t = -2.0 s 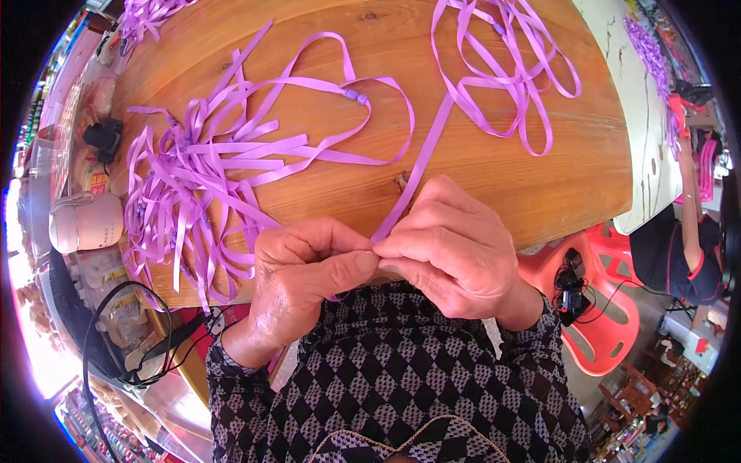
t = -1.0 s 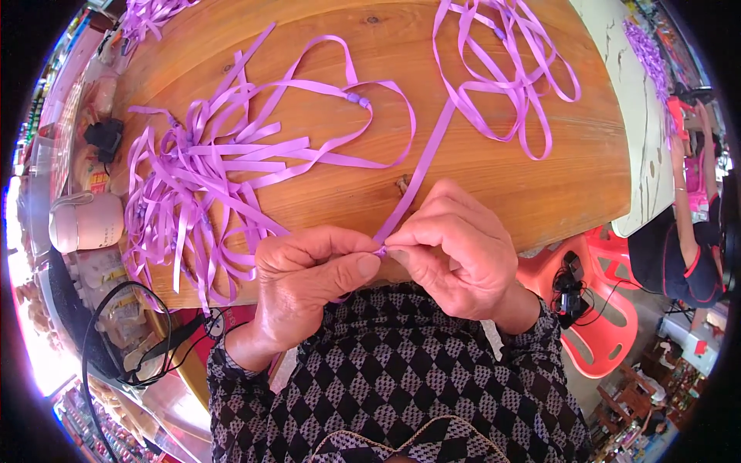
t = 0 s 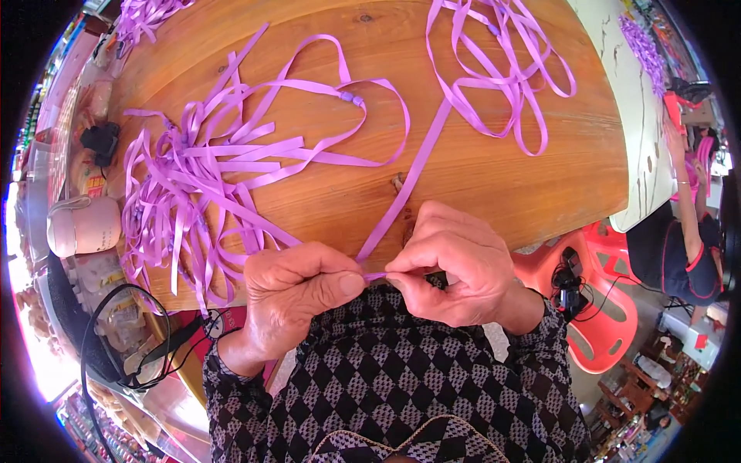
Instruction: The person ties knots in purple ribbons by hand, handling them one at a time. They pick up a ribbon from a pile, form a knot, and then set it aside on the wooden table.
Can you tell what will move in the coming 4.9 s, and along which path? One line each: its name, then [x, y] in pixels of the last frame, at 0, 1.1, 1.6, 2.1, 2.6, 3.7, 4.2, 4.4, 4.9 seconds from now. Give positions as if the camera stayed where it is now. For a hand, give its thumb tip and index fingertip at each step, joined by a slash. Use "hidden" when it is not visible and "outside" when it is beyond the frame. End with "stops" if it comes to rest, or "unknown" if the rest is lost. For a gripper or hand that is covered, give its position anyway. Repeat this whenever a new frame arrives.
purple satin ribbon with clasp: [374, 277] [368, 193] [418, 201] [397, 199] [389, 245] [440, 168] [415, 164] [408, 161] [395, 195]
left hand: [362, 278]/[360, 275] [279, 243]/[270, 222] [256, 226]/[251, 235] [329, 219]/[343, 220] [371, 211]/[390, 209] [181, 201]/[180, 206] [128, 189]/[143, 194] [119, 184]/[128, 184] [199, 195]/[204, 160]
right hand: [395, 271]/[403, 264] [624, 193]/[620, 189] [627, 178]/[624, 176] [611, 169]/[617, 154] [405, 253]/[407, 226] [631, 180]/[633, 172] [640, 189]/[638, 182] [642, 189]/[634, 173] [578, 187]/[575, 154]

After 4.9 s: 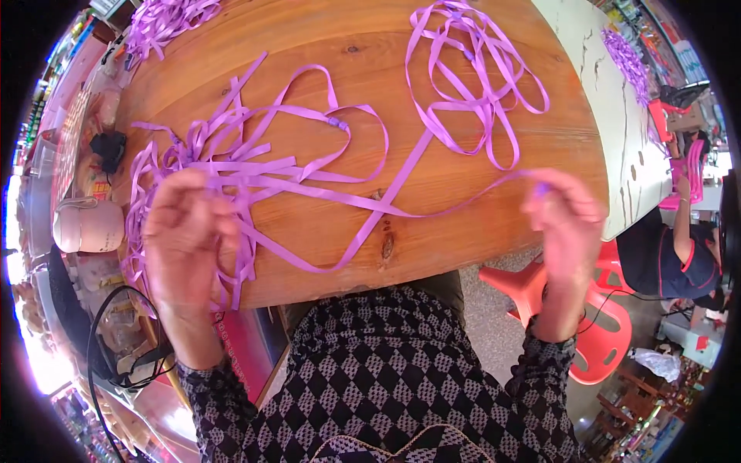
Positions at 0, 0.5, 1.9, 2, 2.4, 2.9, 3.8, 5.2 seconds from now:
purple satin ribbon with clasp: [370, 205] [385, 235] [370, 227] [372, 225] [365, 229] [365, 239] [363, 239] [368, 249]
left hand: [202, 201]/[208, 172] [366, 241]/[371, 232] [366, 248]/[361, 245] [367, 243]/[362, 243] [355, 250]/[356, 240] [352, 253]/[350, 235] [356, 251]/[349, 235] [357, 257]/[353, 241]
right hand: [549, 194]/[546, 165] [395, 246]/[392, 210] [370, 253]/[375, 231] [370, 252]/[377, 234] [371, 256]/[373, 229] [379, 246]/[377, 220] [375, 243]/[379, 229] [377, 249]/[384, 235]

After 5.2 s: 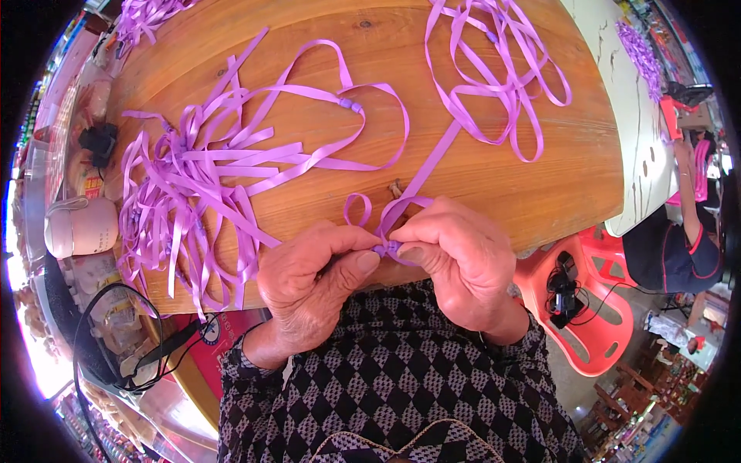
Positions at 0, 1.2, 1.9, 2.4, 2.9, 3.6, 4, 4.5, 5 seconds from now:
purple satin ribbon with clasp: [387, 248] [382, 249] [384, 247] [377, 253] [374, 239] [377, 241] [372, 237] [382, 232] [378, 235]
left hand: [374, 256]/[369, 239] [370, 250]/[366, 238] [376, 248]/[374, 235] [373, 253]/[368, 240] [356, 243]/[362, 230] [351, 239]/[360, 240] [346, 234]/[354, 233] [353, 234]/[368, 243] [356, 231]/[368, 257]
right hand: [397, 248]/[405, 233] [390, 250]/[398, 237] [388, 242]/[402, 232] [377, 247]/[390, 238] [375, 247]/[383, 229] [374, 244]/[379, 234] [369, 246]/[368, 235] [382, 239]/[388, 230] [387, 249]/[391, 243]

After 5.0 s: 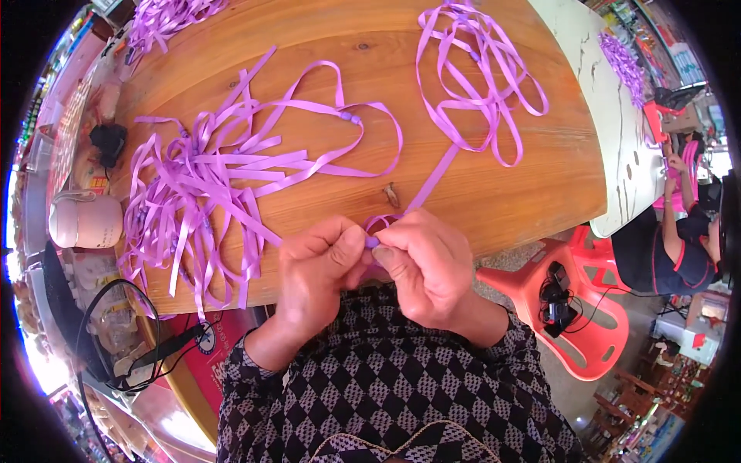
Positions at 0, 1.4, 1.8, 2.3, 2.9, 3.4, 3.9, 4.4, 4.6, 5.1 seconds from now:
purple satin ribbon with clasp: [373, 242] [377, 243] [495, 94] [488, 87] hidden hidden hidden hidden hidden hidden
purple satin ribbon with clasp: [427, 188] [427, 188] [427, 188] [410, 233] [397, 238] [388, 252] [381, 259] [374, 262] [366, 258] [357, 253]
left hand: [356, 225]/[366, 251] [368, 226]/[382, 247] [346, 215]/[308, 156] [401, 258]/[401, 230] [389, 251]/[383, 245] [361, 277]/[362, 267] [397, 292]/[394, 238] [370, 267]/[378, 253] [367, 258]/[369, 239] [359, 251]/[356, 242]
right hand: [383, 242]/[387, 236] [393, 244]/[398, 231] outside/[567, 3] outside [442, 262]/[423, 224] [465, 224]/[459, 222] [425, 268]/[418, 246] [391, 253]/[393, 237] [389, 246]/[385, 234] [377, 269]/[371, 255]

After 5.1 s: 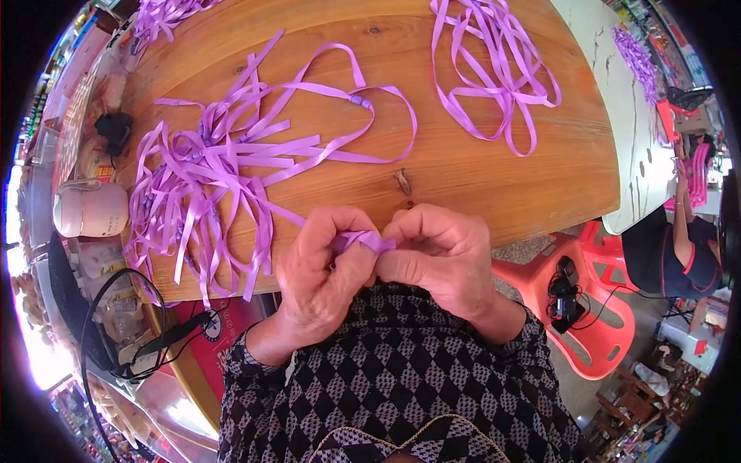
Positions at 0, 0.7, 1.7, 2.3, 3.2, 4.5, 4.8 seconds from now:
purple satin ribbon with clasp: [366, 241] [376, 213] [380, 214] [385, 221] [373, 248] [400, 231] [408, 225]
left hand: [368, 239]/[365, 229] [371, 214]/[379, 215] [371, 213]/[379, 213] [367, 213]/[379, 218] [323, 215]/[347, 196] [395, 246]/[396, 221] [397, 230]/[396, 218]
right hand: [386, 257]/[380, 243] [403, 232]/[402, 223] [400, 233]/[399, 213] [413, 241]/[422, 216] [406, 246]/[411, 240] [429, 230]/[432, 228] [425, 232]/[431, 222]

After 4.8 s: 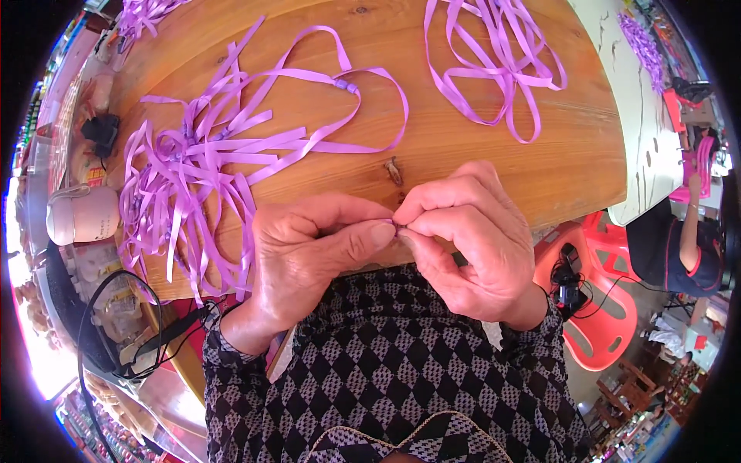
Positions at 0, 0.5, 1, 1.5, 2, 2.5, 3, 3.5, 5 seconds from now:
purple satin ribbon with clasp: [395, 226] [399, 228] [399, 239] [402, 232] [409, 220] [401, 233] [394, 248] [396, 248] [400, 272]
left hand: [385, 229]/[385, 214] [381, 221]/[389, 216] [387, 237]/[381, 210] [392, 227]/[391, 225] [387, 223]/[393, 219] [386, 232]/[397, 228] [377, 247]/[379, 242] [383, 242]/[389, 237] [405, 302]/[395, 287]
right hand: [417, 229]/[422, 221] [389, 239]/[400, 206] [397, 243]/[408, 225] [403, 241]/[413, 223] [393, 248]/[400, 192] [398, 244]/[402, 211] [401, 248]/[408, 234] [392, 256]/[405, 236] [488, 256]/[472, 245]

